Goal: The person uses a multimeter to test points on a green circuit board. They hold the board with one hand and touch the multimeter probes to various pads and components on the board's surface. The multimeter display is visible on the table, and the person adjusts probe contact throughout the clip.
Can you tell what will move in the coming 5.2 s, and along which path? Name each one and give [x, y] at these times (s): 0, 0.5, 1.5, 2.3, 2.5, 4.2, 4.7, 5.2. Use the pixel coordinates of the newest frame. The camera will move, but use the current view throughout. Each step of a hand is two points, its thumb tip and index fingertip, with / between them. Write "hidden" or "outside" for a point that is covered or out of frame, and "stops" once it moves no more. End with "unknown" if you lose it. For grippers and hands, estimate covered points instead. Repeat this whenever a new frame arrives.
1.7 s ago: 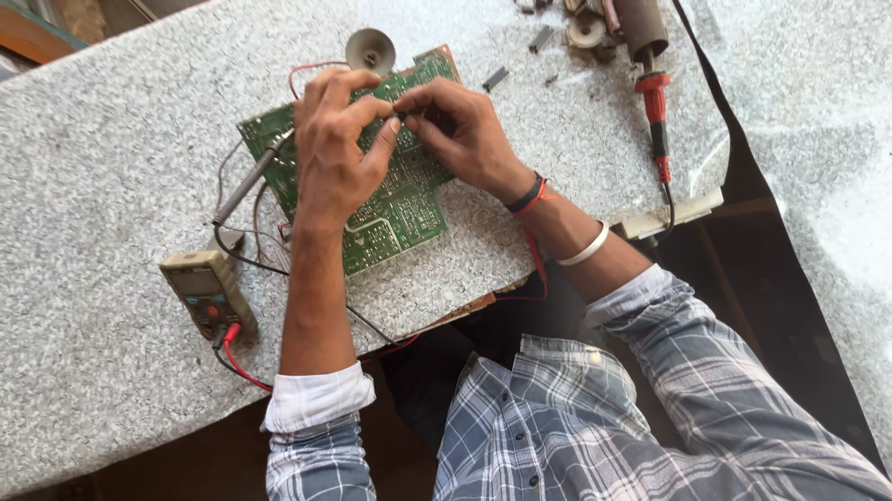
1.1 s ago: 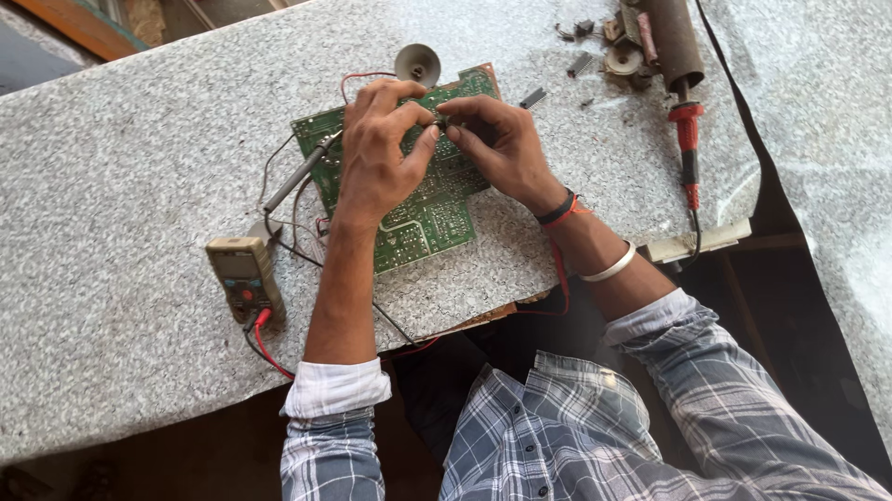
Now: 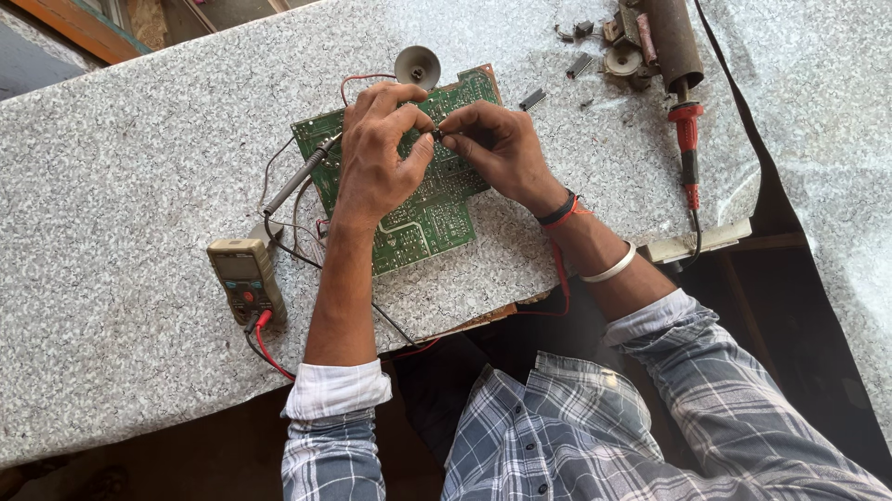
right hand: [447, 142]/[444, 129] [444, 141]/[446, 126] [444, 143]/[443, 123] [432, 155]/[430, 148] [432, 154]/[429, 148] [423, 160]/[415, 154] [422, 166]/[406, 163] [426, 168]/[406, 161]

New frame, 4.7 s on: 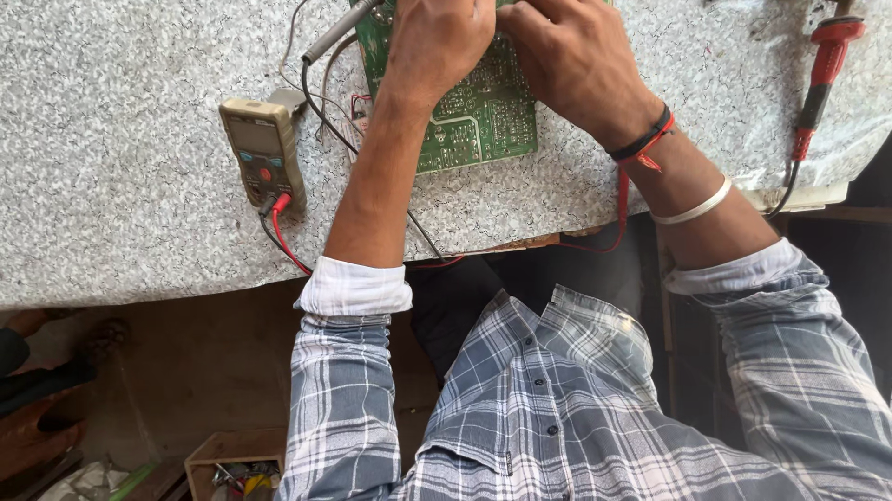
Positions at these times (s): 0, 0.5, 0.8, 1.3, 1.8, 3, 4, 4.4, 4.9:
right hand: [523, 37]/[507, 28] [528, 40]/[508, 25] [531, 34]/[513, 11] [531, 37]/[518, 17] [526, 14]/[523, 1] outside [522, 5]/outside [513, 31]/[521, 18] [525, 18]/outside

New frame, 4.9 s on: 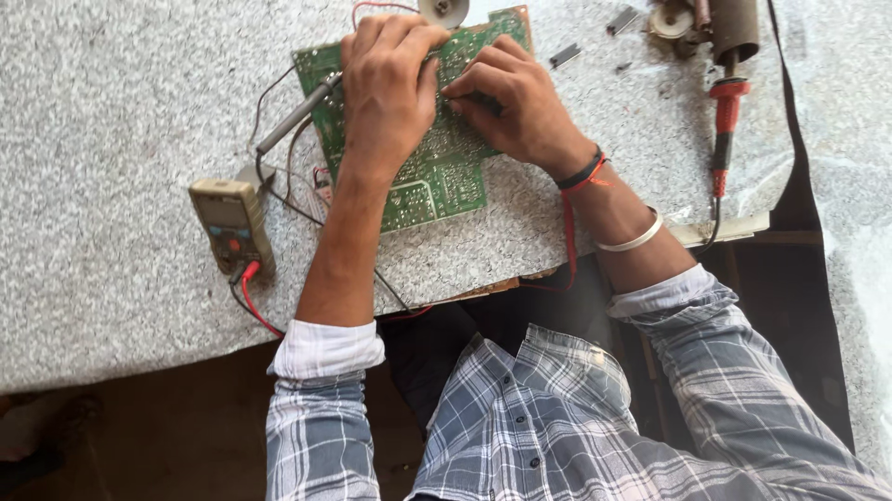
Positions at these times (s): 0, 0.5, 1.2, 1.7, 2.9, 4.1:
left hand: [437, 61]/[443, 33] [465, 93]/[455, 57] [471, 88]/[457, 62] [470, 80]/[458, 66] [444, 66]/[459, 38] [433, 57]/[432, 7]
right hand: [455, 108]/[454, 94] [475, 76]/[469, 63] [474, 78]/[470, 65] [476, 78]/[474, 63] [470, 129]/[466, 120] [455, 110]/[449, 98]

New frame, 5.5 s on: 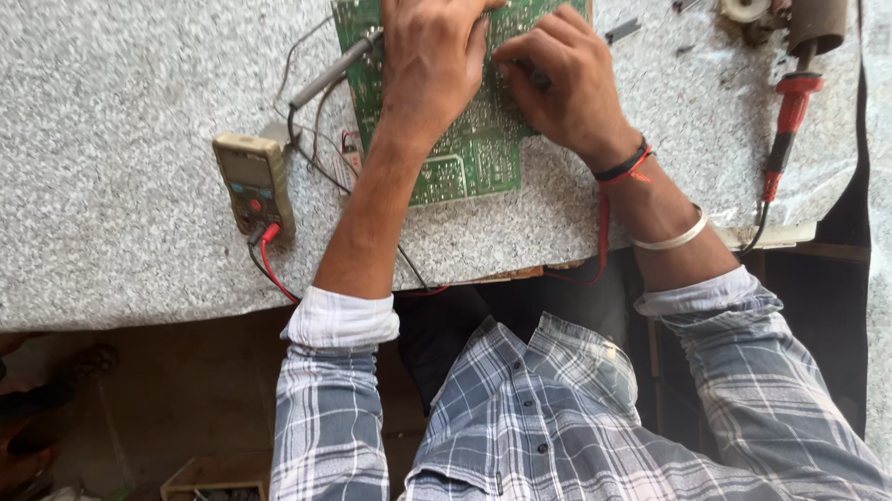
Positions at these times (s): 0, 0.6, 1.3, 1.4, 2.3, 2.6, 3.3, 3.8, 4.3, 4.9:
small black electronic component: hidden [518, 38] [524, 37] [524, 36] [522, 39] [523, 44] [522, 50] [521, 60] [522, 70] [528, 53]
left hand: [490, 20]/outside [516, 52]/[507, 3] [519, 54]/[512, 37] [519, 55]/[513, 38] [516, 45]/[506, 40] [519, 57]/[509, 47] [517, 67]/[510, 50] [516, 72]/[507, 63] [514, 78]/[500, 72] [519, 65]/[509, 58]
right hand: [509, 64]/[509, 60] [529, 45]/[528, 33] [527, 50]/[526, 18] [526, 50]/[529, 16] [522, 53]/[533, 48] [526, 54]/[537, 50] [529, 58]/[540, 57] [530, 62]/[545, 61] [528, 77]/[549, 75] [537, 57]/[548, 53]

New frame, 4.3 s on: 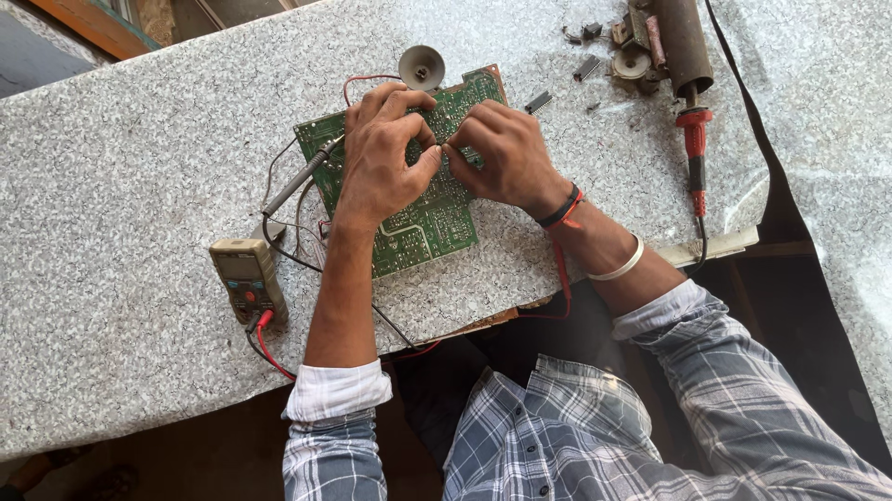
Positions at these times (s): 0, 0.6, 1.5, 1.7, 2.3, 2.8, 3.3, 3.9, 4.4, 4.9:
small black electronic component: [443, 145] [445, 132] [439, 147] [437, 140] [447, 127] [442, 128] [447, 131] [445, 131] [439, 124] [440, 132]
left hand: [440, 152]/[427, 149] [441, 142]/[432, 138] [440, 133]/[418, 156] [438, 124]/[421, 148] [449, 133]/[431, 132] [449, 143]/[439, 129] [447, 144]/[440, 130] [445, 142]/[438, 129] [440, 141]/[429, 129] [436, 142]/[428, 127]
right hand: [449, 150]/[464, 145] [453, 133]/[461, 129] [440, 160]/[446, 151] [439, 156]/[441, 141] [455, 132]/[461, 123] [452, 127]/[459, 122] [456, 128]/[463, 123] [456, 128]/[462, 123] [448, 124]/[455, 123] [452, 132]/[451, 124]

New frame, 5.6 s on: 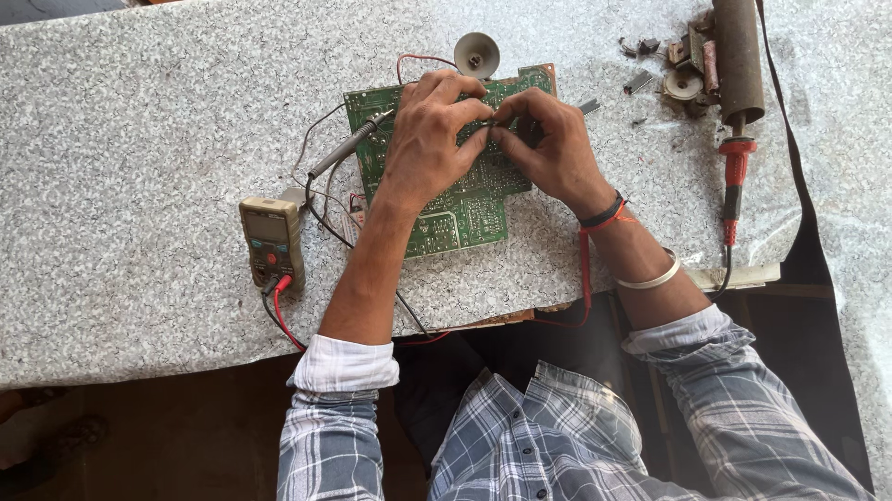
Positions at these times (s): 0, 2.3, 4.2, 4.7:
green circuit board: [453, 161] [455, 144] hidden hidden
left hand: [489, 138]/[488, 116] [477, 85]/[470, 86] unknown

